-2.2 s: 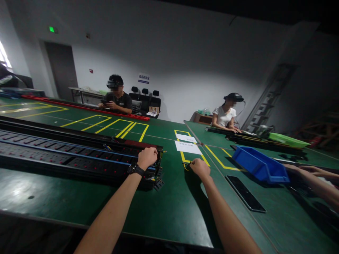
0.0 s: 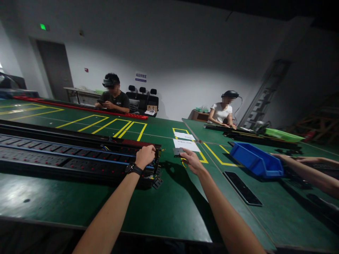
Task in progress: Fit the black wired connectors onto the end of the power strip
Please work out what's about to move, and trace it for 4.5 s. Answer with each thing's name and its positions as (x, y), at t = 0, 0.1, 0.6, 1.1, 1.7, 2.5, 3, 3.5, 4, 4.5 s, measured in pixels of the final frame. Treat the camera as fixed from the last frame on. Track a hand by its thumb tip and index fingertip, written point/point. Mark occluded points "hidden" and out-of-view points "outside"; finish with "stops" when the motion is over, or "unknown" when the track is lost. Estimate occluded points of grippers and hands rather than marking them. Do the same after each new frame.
black terminal connector block: (179, 151) (181, 151) (190, 156) (190, 157) stops
short yellow wire: (184, 164) (184, 164) (184, 164) (184, 164) (183, 164) (179, 157) (167, 152) (165, 150) stops
right hand: (180, 154)/(180, 149) (182, 154)/(183, 150) (193, 159)/(192, 157) (190, 158)/(189, 158) (188, 155)/(189, 160) (178, 158)/(177, 160) (169, 150)/(167, 151) (167, 149)/(165, 149) stops

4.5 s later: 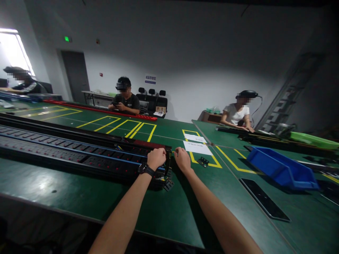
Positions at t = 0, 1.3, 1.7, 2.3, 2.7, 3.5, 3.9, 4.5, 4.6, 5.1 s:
black terminal connector block: (203, 162) (203, 158) (181, 151) (179, 151) (177, 151) (177, 151) stops
short yellow wire: (173, 152) (177, 155) (177, 155) hidden hidden hidden hidden (173, 155) (174, 156) (178, 158)
gray ribbed connector piece: (168, 184) (168, 184) (168, 184) (168, 184) (168, 184) (168, 184) (168, 184) (168, 184) (168, 184) (182, 172)
right hand: (176, 152)/(176, 151) (202, 160)/(202, 152) (182, 153)/(180, 147) (179, 152)/(178, 147) (178, 152)/(177, 147) (178, 152)/(175, 148) (175, 153)/(174, 151) (175, 155)/(175, 153) (175, 154)/(175, 152) (177, 169)/(175, 166)

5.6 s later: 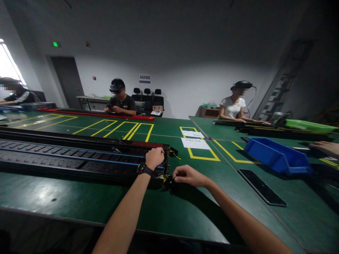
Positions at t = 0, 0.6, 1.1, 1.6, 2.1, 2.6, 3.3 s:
gray ribbed connector piece: (180, 174) (203, 158) stops
black plastic connector cover: (169, 183) (170, 182) (171, 180) (166, 176) (169, 179) (167, 177) (208, 162)
right hand: (175, 180)/(174, 179) (205, 155)/(208, 160) (168, 185)/(162, 173) (169, 180)/(163, 176) (168, 181)/(163, 181) (165, 178)/(160, 177) (211, 161)/(206, 159)

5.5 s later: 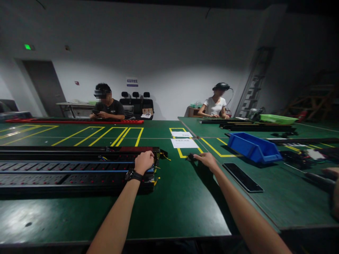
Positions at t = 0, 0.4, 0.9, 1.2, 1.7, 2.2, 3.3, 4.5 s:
right hand: (194, 155)/(200, 160) (195, 157)/(200, 163) (164, 167)/(162, 164) (162, 169)/(157, 167) (161, 170)/(156, 168) (157, 169)/(155, 169) (182, 148)/(180, 149) (191, 159)/(190, 159)

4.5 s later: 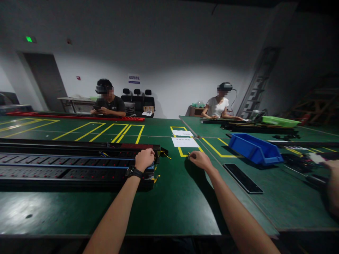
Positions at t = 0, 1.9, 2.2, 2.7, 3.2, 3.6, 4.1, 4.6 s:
left hand: (152, 155)/(154, 155) (154, 156)/(154, 155) (154, 154)/(154, 155) (151, 153)/(151, 153) (162, 156)/(162, 157) (158, 150)/(158, 152) (157, 152)/(157, 154) (155, 153)/(156, 154)
right hand: (191, 158)/(190, 158) (172, 159)/(170, 157) (165, 166)/(168, 161) (168, 163)/(174, 164) (164, 160)/(163, 159) (172, 160)/(171, 162) (183, 155)/(183, 157) (169, 147)/(167, 148)

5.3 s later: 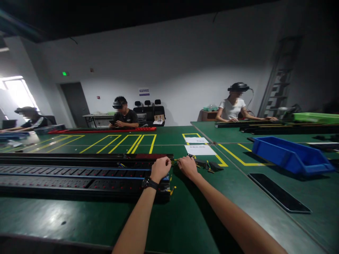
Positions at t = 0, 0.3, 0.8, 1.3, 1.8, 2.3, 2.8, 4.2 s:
right hand: (178, 160)/(180, 164) (177, 162)/(179, 167) (212, 163)/(214, 168) (226, 167)/(228, 170) (204, 165)/(203, 163) (198, 170)/(196, 167) (200, 174)/(200, 175) (171, 183)/(172, 184)

